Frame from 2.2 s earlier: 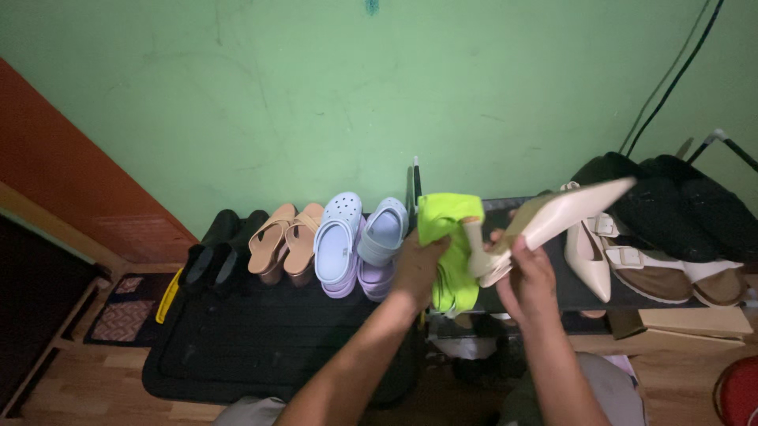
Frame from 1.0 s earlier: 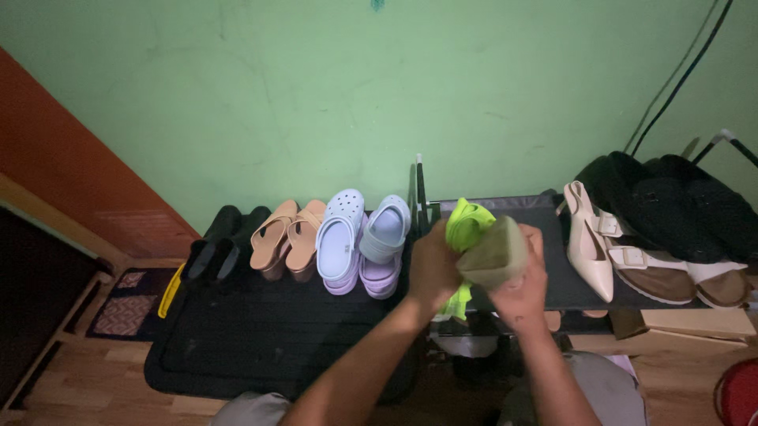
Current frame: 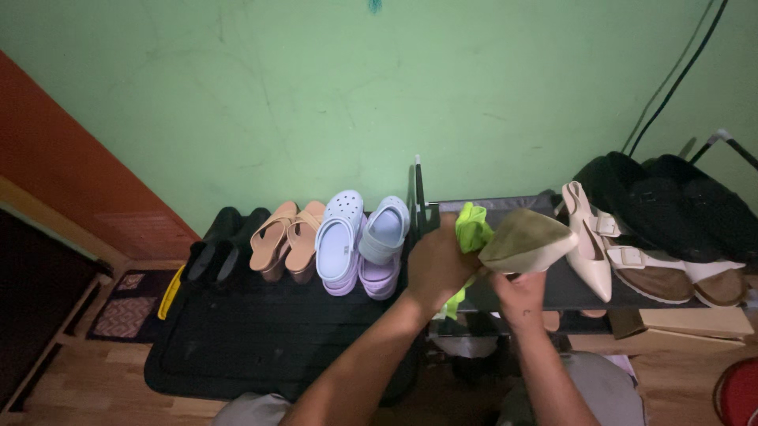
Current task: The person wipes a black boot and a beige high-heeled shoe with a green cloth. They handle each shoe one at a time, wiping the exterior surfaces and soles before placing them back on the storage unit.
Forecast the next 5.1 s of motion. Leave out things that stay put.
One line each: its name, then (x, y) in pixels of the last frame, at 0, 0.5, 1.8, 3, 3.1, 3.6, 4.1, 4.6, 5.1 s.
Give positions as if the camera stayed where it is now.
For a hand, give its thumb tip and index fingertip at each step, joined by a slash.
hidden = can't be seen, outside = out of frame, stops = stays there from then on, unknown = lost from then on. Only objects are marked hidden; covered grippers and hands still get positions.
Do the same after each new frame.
beige high-heeled slingback shoe: (525, 244) (522, 240) (501, 210) (471, 217) (472, 216) (466, 219) (467, 220) (474, 219) (484, 231)
bright green cloth: (470, 239) (466, 244) (414, 230) (460, 239) (461, 239) (471, 250) (469, 258) (457, 266) (430, 257)
left hand: (486, 248)/(459, 230) (482, 256)/(455, 234) (417, 223)/(420, 207) (458, 246)/(452, 224) (458, 247)/(455, 223) (468, 258)/(461, 244) (468, 267)/(463, 243) (451, 274)/(446, 260) (434, 260)/(429, 243)
right hand: (493, 271)/(506, 244) (490, 269)/(492, 251) (521, 236)/(496, 216) (503, 243)/(470, 242) (503, 240)/(470, 240) (498, 244)/(472, 244) (500, 242)/(473, 237) (496, 245)/(471, 230) (508, 237)/(476, 241)

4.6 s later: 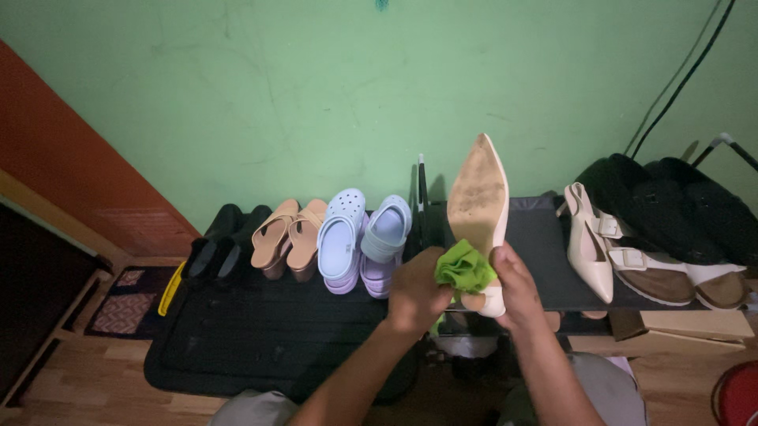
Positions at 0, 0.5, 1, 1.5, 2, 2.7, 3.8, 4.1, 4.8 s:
beige high-heeled slingback shoe: (480, 222) (490, 234) (476, 248) (495, 233) (494, 242) (509, 232) (491, 226) (477, 223) (507, 236)
bright green cloth: (463, 269) (436, 259) (431, 222) (483, 272) (452, 252) (502, 297) (460, 283) (445, 267) (413, 253)
left hand: (457, 277)/(453, 263) (440, 263)/(435, 245) (430, 231)/(415, 196) (484, 291)/(496, 257) (459, 267)/(464, 236) (501, 306)/(511, 279) (479, 291)/(464, 265) (451, 275)/(442, 252) (432, 257)/(413, 235)
right hand: (502, 249)/(476, 233) (514, 241)/(482, 244) (494, 247)/(470, 235) (515, 244)/(489, 237) (516, 242)/(490, 237) (528, 237)/(493, 235) (515, 237)/(508, 226) (514, 244)/(487, 217) (531, 241)/(489, 231)

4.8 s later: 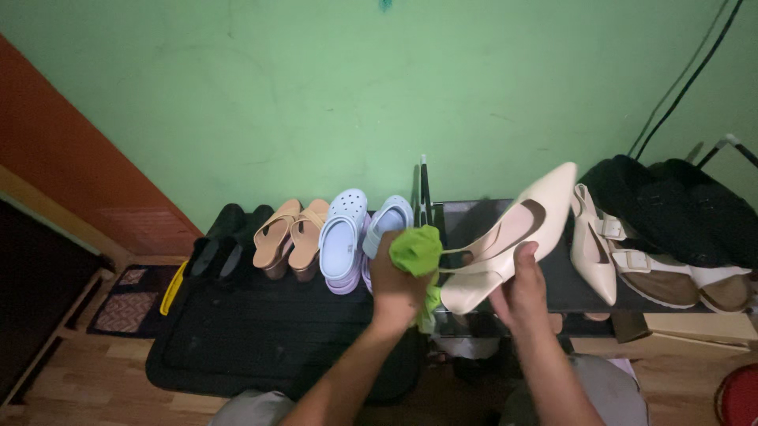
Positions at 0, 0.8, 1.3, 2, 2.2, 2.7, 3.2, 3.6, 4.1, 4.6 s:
beige high-heeled slingback shoe: (512, 240) (521, 243) (511, 245) (513, 247) (507, 248) (482, 259) (471, 274) (478, 252) (457, 270) (470, 258)
bright green cloth: (417, 257) (439, 306) (467, 306) (453, 322) (442, 336) (382, 237) (458, 228) (469, 271) (406, 207) (458, 264)
left hand: (436, 260)/(417, 239) (451, 320)/(469, 292) (466, 305)/(475, 284) (455, 339)/(481, 319) (440, 338)/(449, 308) (380, 246)/(371, 216) (466, 255)/(477, 211) (477, 298)/(485, 260) (410, 223)/(396, 188) (472, 294)/(492, 255)
right hand: (536, 246)/(493, 235) (553, 245)/(502, 236) (545, 245)/(490, 235) (550, 244)/(498, 231) (548, 242)/(495, 227) (524, 251)/(473, 234) (505, 261)/(464, 247) (521, 253)/(476, 238) (499, 257)/(453, 254) (517, 253)/(471, 243)

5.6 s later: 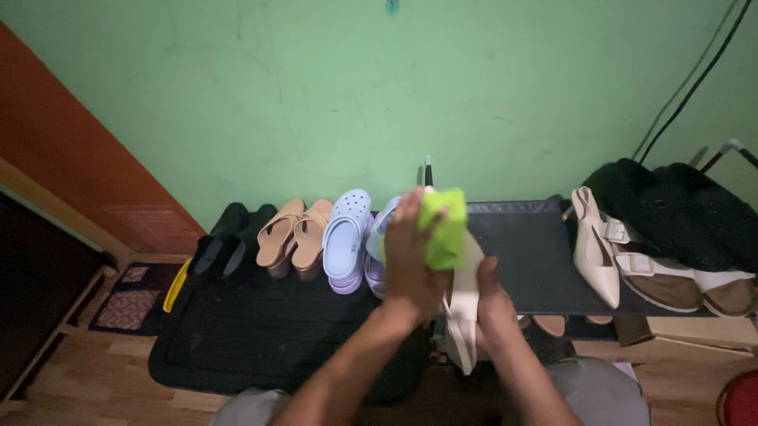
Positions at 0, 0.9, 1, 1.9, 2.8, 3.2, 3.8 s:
beige high-heeled slingback shoe: (462, 280) (478, 253) (479, 255) (463, 262) (453, 204) (454, 197) (461, 198)
bright green cloth: (441, 228) (470, 314) (469, 323) (415, 229) (436, 245) (434, 280) (446, 311)
left hand: (454, 253)/(440, 208) (480, 344)/(489, 306) (476, 349)/(483, 317) (421, 237)/(398, 202) (444, 253)/(433, 219) (434, 295)/(426, 249) (445, 318)/(439, 294)
right hand: (492, 260)/(453, 256) (524, 249)/(471, 243) (521, 249)/(473, 241) (503, 243)/(458, 238) (483, 192)/(454, 192) (484, 187)/(448, 182) (492, 188)/(455, 180)

